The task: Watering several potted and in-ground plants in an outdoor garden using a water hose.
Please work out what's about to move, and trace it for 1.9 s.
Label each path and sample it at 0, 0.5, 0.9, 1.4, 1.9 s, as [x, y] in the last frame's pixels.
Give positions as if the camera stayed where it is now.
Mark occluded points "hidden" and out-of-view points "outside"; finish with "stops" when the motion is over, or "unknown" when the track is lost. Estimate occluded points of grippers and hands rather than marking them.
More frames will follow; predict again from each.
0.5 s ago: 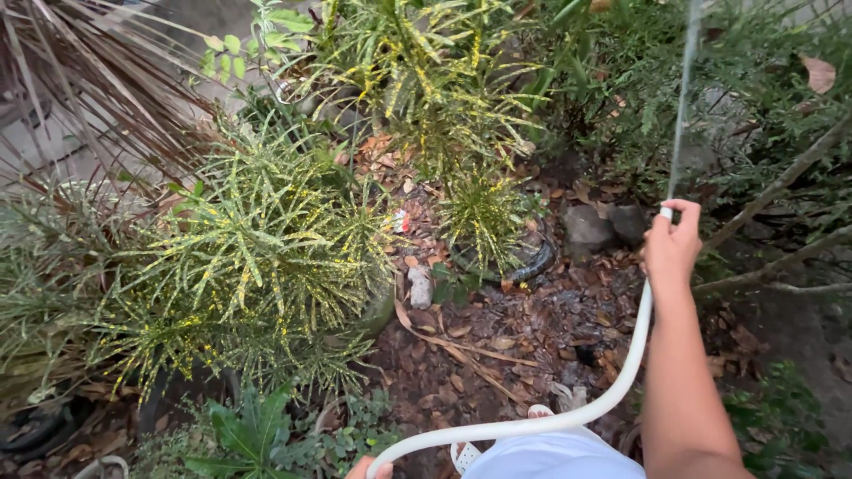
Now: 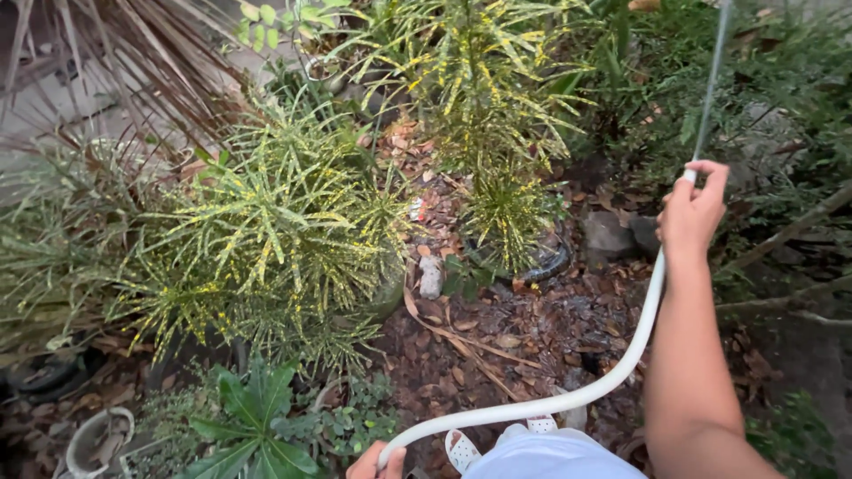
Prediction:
white garden hose: [608, 383] [618, 371] [623, 369] [621, 372] [615, 373]

